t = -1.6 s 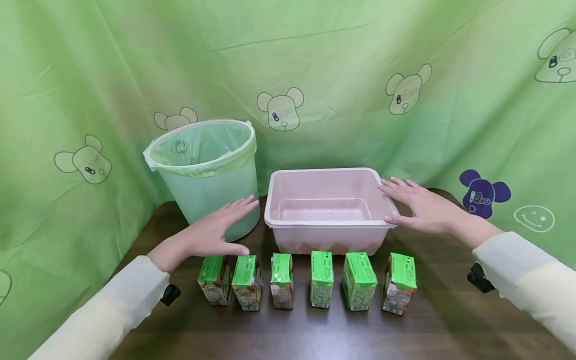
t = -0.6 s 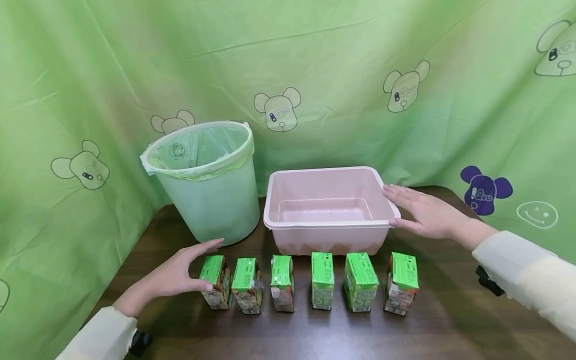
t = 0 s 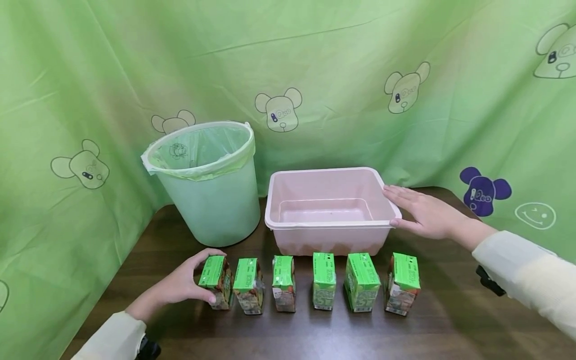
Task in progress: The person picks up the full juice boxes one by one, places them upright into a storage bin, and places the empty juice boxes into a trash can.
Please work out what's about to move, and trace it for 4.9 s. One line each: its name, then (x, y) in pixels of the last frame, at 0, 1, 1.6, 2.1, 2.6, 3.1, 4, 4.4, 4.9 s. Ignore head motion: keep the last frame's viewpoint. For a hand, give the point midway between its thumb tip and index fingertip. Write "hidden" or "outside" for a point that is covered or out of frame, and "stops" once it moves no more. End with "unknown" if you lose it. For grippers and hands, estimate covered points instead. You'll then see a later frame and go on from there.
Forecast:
green-topped juice box: (216, 281) (214, 279) (209, 252) (230, 225) (284, 201) (329, 185) (358, 192) (360, 200) (362, 203)
left hand: (237, 275) (234, 269) (228, 241) (250, 211) (305, 189) (354, 172) (385, 179) (387, 193) (389, 201)

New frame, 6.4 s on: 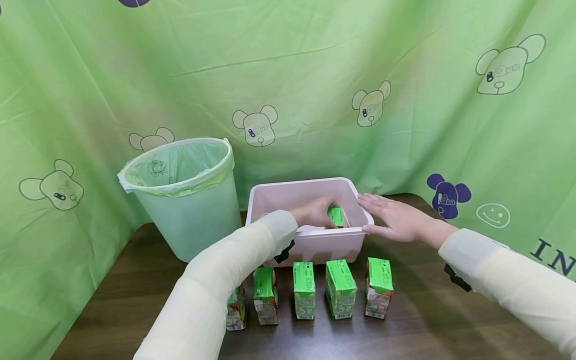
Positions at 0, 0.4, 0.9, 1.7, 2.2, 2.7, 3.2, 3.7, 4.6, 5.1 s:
green-topped juice box: (236, 308) (236, 308) (236, 308) (236, 308) (236, 308) (236, 308) (236, 308) (227, 295) (224, 293) (220, 281)
left hand: (354, 219) (352, 218) (342, 204) (302, 199) (268, 226) (247, 266) (247, 286) (249, 289) (247, 287) (243, 274)

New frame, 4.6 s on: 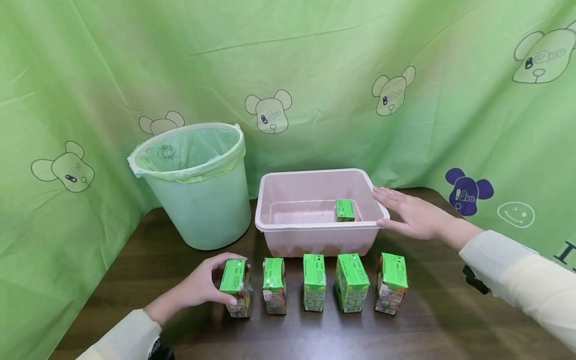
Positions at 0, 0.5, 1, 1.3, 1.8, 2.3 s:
green-topped juice box: (236, 288) (233, 277) (230, 259) (235, 243) (260, 207) (292, 187)
left hand: (257, 279) (254, 266) (251, 246) (255, 230) (282, 193) (314, 173)

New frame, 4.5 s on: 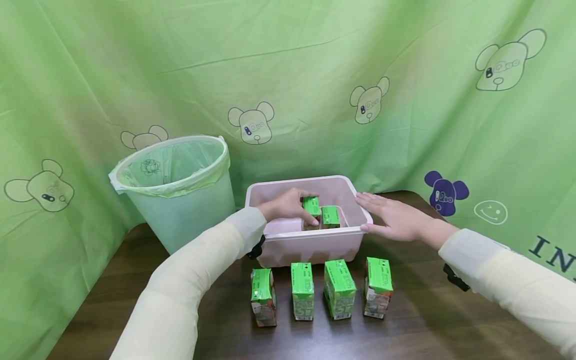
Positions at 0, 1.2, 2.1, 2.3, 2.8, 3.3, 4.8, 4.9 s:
left hand: (334, 208) (332, 215) (313, 198) (303, 202) (288, 235) (284, 272) (289, 285) (288, 284)

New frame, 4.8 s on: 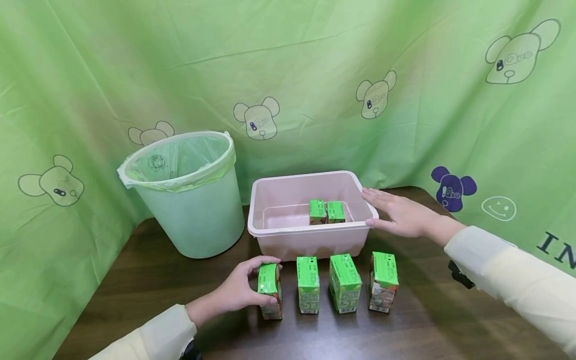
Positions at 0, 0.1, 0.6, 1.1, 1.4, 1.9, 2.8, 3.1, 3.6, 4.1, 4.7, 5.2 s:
green-topped juice box: (270, 291) (269, 291) (267, 276) (267, 245) (272, 221) (280, 192) (289, 195) (290, 202) (295, 208) (295, 210) (298, 211) (299, 213)
left hand: (294, 279) (294, 279) (289, 261) (289, 229) (293, 205) (301, 174) (311, 181) (314, 189) (317, 200) (319, 206) (322, 210) (322, 213)

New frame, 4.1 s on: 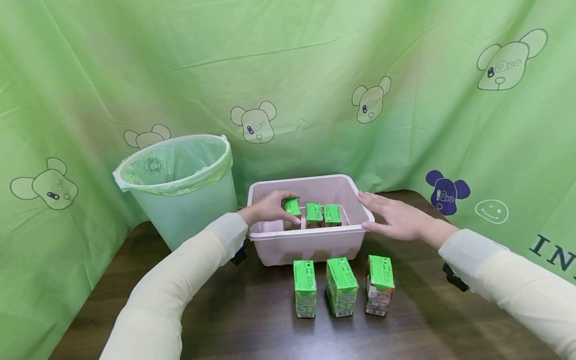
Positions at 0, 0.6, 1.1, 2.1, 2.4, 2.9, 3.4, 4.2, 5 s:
left hand: (316, 209) (318, 213) (319, 216) (317, 209) (314, 203) (296, 194) (262, 193) (184, 182) (176, 181)

